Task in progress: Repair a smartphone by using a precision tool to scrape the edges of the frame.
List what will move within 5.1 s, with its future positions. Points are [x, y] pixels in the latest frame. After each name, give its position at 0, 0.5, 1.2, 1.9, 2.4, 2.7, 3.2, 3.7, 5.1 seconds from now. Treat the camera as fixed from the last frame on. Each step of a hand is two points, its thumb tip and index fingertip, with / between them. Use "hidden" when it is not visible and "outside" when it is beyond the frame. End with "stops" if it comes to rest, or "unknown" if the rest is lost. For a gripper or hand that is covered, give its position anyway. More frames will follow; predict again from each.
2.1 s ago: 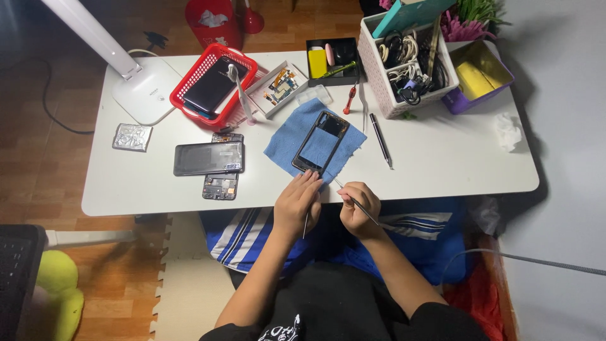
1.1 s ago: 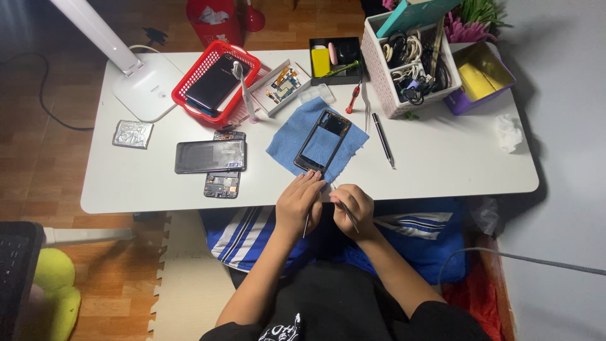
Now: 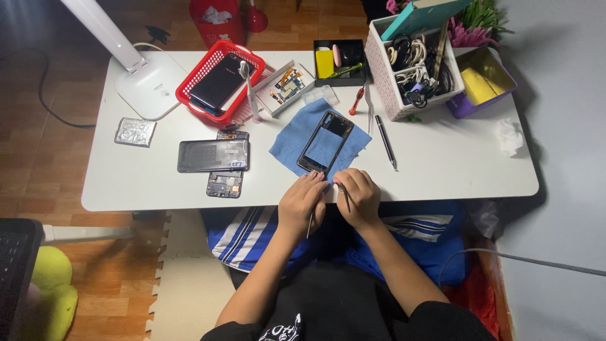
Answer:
black-handled precision scraper: [345, 193] [348, 184] [355, 190] [352, 190] [346, 184] [344, 180] [347, 177] [348, 174] [361, 157]
right hand: [335, 175]/[335, 179] [340, 169]/[340, 174] [347, 173]/[343, 172] [343, 173]/[341, 174] [338, 167]/[337, 170] [337, 166]/[336, 169] [341, 162]/[339, 167] [343, 159]/[341, 163] [356, 146]/[351, 151]

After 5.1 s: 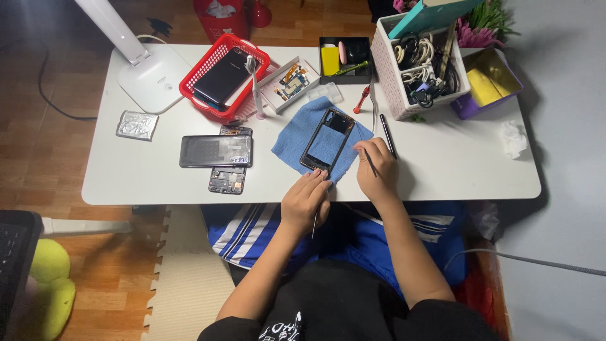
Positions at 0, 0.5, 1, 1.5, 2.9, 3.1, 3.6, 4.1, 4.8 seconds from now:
black-handled precision scraper: [365, 155] [377, 143] [382, 141] [378, 140] [403, 132] stops
right hand: [361, 144]/[356, 149] [371, 134]/[361, 138] [370, 132]/[361, 132] [367, 134]/[358, 126] [391, 130]/[379, 140] [392, 130]/[379, 141] [384, 133]/[374, 145] [390, 131]/[378, 141] [388, 131]/[378, 141]

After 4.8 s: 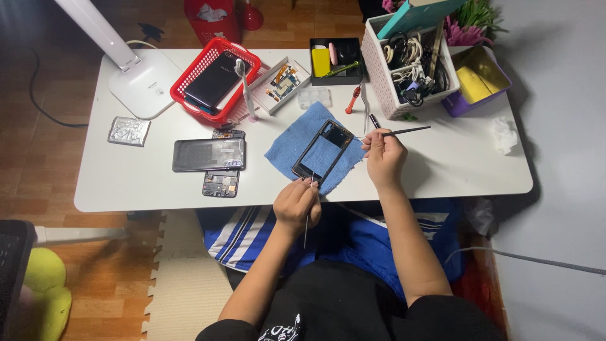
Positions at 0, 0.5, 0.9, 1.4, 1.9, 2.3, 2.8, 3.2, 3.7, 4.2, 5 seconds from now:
black-handled precision scraper: [393, 133] [392, 133] [387, 136] [377, 143] [377, 143] [392, 135] [392, 133] [388, 134] [381, 134] [373, 137] [387, 132]
right hand: [380, 130]/[370, 140] [378, 130]/[368, 140] [374, 134]/[365, 146] [364, 139]/[358, 150] [363, 141]/[357, 153] [373, 136]/[365, 147] [375, 132]/[366, 143] [369, 134]/[362, 148] [361, 138]/[355, 152] [355, 142]/[351, 156] [368, 135]/[360, 148]

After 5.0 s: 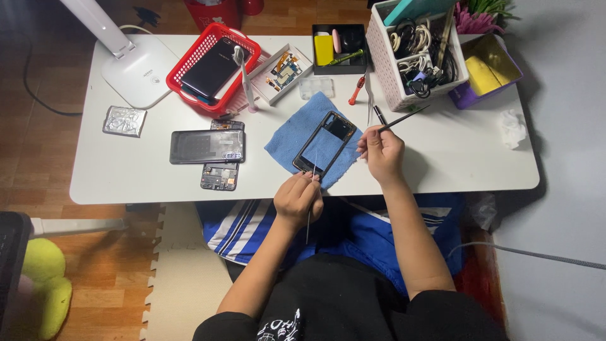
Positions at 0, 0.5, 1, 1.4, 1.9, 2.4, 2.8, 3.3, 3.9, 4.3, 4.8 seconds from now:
black-handled precision scraper: [392, 124] [391, 125] [391, 125] [387, 126] [384, 128] [382, 129] [379, 130] [375, 130] [373, 132] [373, 133] [375, 140]
right hand: [372, 127]/[363, 141] [373, 127]/[365, 140] [372, 127]/[364, 140] [368, 127]/[360, 142] [363, 130]/[357, 145] [362, 130]/[356, 147] [358, 134]/[354, 148] [354, 137]/[350, 150] [353, 138]/[350, 151] [351, 140]/[346, 152] [350, 145]/[345, 156]

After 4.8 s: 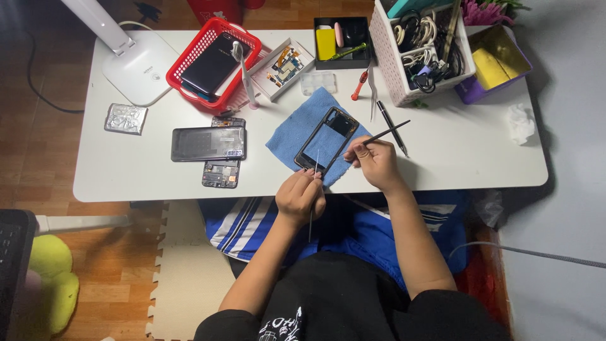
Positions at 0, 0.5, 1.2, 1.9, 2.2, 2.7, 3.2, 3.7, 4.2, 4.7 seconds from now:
right hand: [352, 142]/[348, 153] [350, 144]/[345, 155] [363, 135]/[354, 149] [357, 139]/[351, 152] [350, 143]/[344, 156] [345, 150]/[340, 163] [343, 154]/[338, 165] [342, 155]/[336, 166] [341, 157]/[335, 168] [358, 146]/[345, 158]

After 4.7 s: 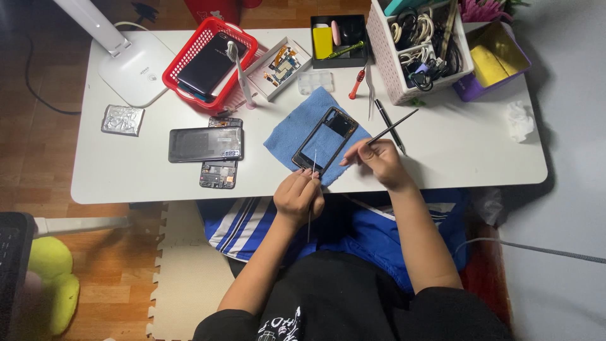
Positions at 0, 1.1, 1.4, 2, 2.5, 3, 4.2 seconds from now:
black-handled precision scraper: [383, 134] [400, 127] [393, 126] [390, 128] [397, 125] stops
right hand: [356, 145]/[343, 157] [379, 126]/[367, 139] [372, 128]/[362, 143] [369, 130]/[358, 144] [376, 126]/[364, 140] stops

